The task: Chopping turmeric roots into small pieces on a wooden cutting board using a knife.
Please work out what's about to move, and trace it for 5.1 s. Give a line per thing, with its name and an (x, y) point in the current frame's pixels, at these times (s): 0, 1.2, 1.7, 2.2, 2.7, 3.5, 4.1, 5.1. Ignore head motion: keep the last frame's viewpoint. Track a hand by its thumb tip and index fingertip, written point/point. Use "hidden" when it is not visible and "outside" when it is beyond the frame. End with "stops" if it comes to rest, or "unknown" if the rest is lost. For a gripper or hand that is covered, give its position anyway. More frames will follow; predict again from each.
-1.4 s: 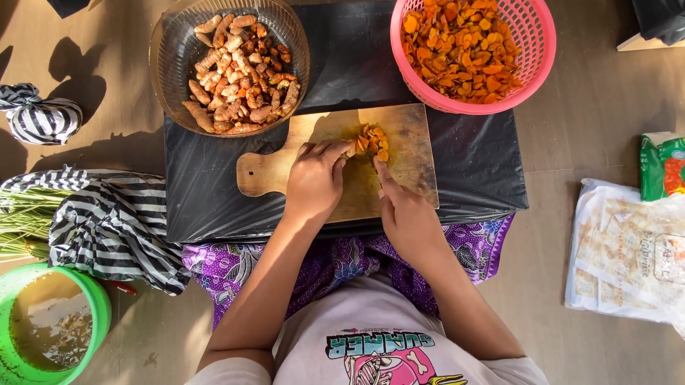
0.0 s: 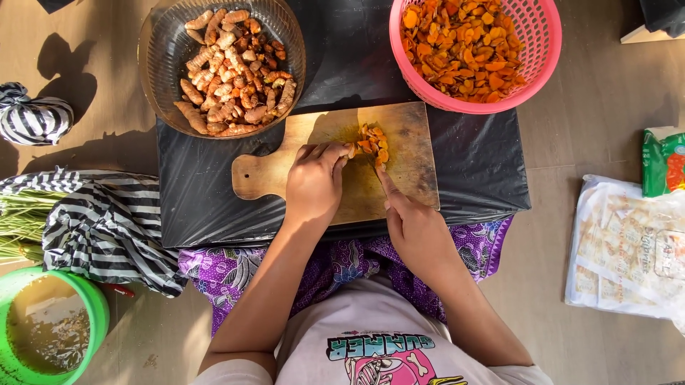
small kitchen knife: (374, 160) (376, 161) (366, 165) (355, 148) (367, 164) (362, 159) (374, 160) (362, 153)
right hand: (393, 208)/(380, 171) (399, 204)/(383, 169) (389, 207)/(371, 170) (371, 182)/(357, 152) (385, 203)/(372, 168) (377, 203)/(364, 165) (391, 199)/(378, 166) (376, 195)/(365, 158)

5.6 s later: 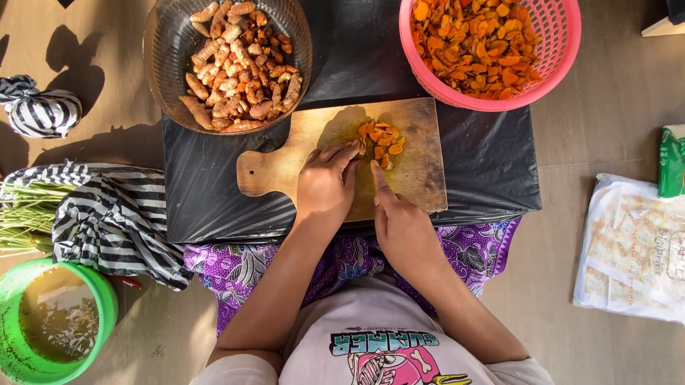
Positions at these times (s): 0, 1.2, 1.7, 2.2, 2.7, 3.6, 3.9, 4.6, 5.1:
left hand: (358, 161)/(359, 147) (344, 155)/(354, 147) (344, 155)/(351, 149) (348, 151)/(354, 144) (351, 152)/(357, 145) stops
right hand: (384, 206)/(375, 165) (393, 208)/(379, 171) (395, 205)/(379, 170) (397, 199)/(383, 164) (396, 201)/(383, 163) (393, 197)/(382, 165) (397, 194)/(387, 163) (389, 198)/(380, 167) (387, 194)/(376, 168)

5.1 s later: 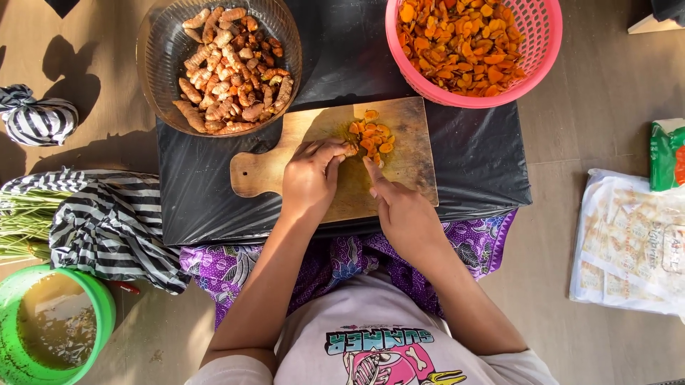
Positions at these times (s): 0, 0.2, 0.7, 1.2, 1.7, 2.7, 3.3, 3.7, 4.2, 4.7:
right hand: (378, 189)/(367, 164) (370, 175)/(359, 152) (388, 193)/(380, 165) (379, 202)/(370, 171) (368, 188)/(361, 157) (378, 199)/(369, 167) (369, 178)/(361, 149) (383, 195)/(373, 163) (380, 199)/(372, 174) (381, 203)/(371, 170)

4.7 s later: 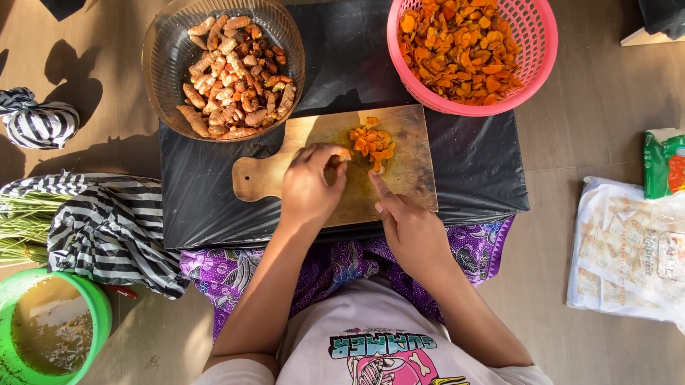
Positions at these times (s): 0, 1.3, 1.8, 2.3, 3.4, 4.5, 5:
small kitchen knife: (369, 169) (363, 159) (371, 164) (371, 166) (359, 148) (371, 164) (365, 161)
left hand: (343, 166)/(342, 153) (348, 154)/(348, 153) (350, 155)/(349, 154) (350, 155)/(349, 155) (348, 155)/(348, 155) (342, 158)/(338, 151) (332, 155)/(330, 143)
right hand: (382, 208)/(373, 176) (378, 193)/(368, 166) (386, 199)/(375, 169) (386, 200)/(375, 173) (368, 178)/(360, 165) (387, 196)/(377, 169) (388, 197)/(374, 172)

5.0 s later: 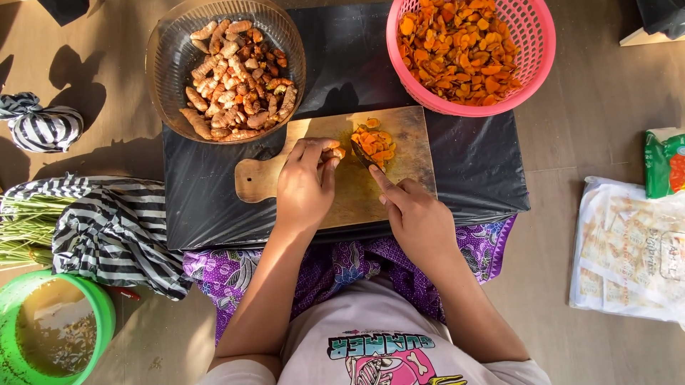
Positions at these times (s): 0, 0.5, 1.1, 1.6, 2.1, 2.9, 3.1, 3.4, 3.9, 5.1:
small kitchen knife: (366, 161) (358, 172) (369, 162) (361, 158) (365, 159) (354, 143) (364, 160) stops
turmeric root piece: (335, 150) (325, 141) (351, 156) stops
left hand: (333, 156)/(331, 144) (326, 142)/(324, 130) (358, 169)/(350, 155) (354, 164)/(352, 158) (355, 165)/(351, 156) (355, 166)/(349, 158) (354, 164)/(348, 156) (349, 161)/(348, 154) (344, 161)/(347, 154) (351, 158)/(345, 155)
right hand: (388, 196)/(375, 172) (376, 204)/(362, 179) (384, 197)/(373, 167) (379, 202)/(364, 165) (386, 203)/(370, 167) (371, 179)/(359, 148) (384, 205)/(367, 167) (379, 199)/(368, 168) (378, 197)/(362, 161) (379, 206)/(364, 168)

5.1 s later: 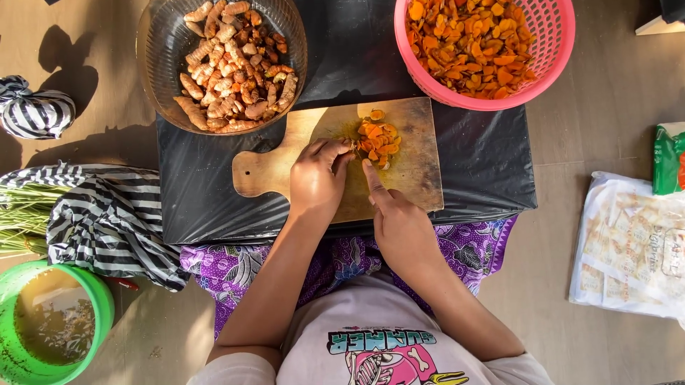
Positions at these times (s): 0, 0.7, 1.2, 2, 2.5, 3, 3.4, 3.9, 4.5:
small kitchen knife: (363, 158) (370, 165) (365, 164) (354, 150) (364, 161) (377, 158) (371, 159) (360, 148) (367, 160)
right hand: (381, 205)/(366, 165) (386, 207)/(373, 178) (379, 208)/(366, 176) (372, 195)/(359, 161) (382, 207)/(369, 171) (395, 201)/(382, 166) (389, 199)/(377, 164) (378, 185)/(361, 156) (386, 200)/(372, 165)

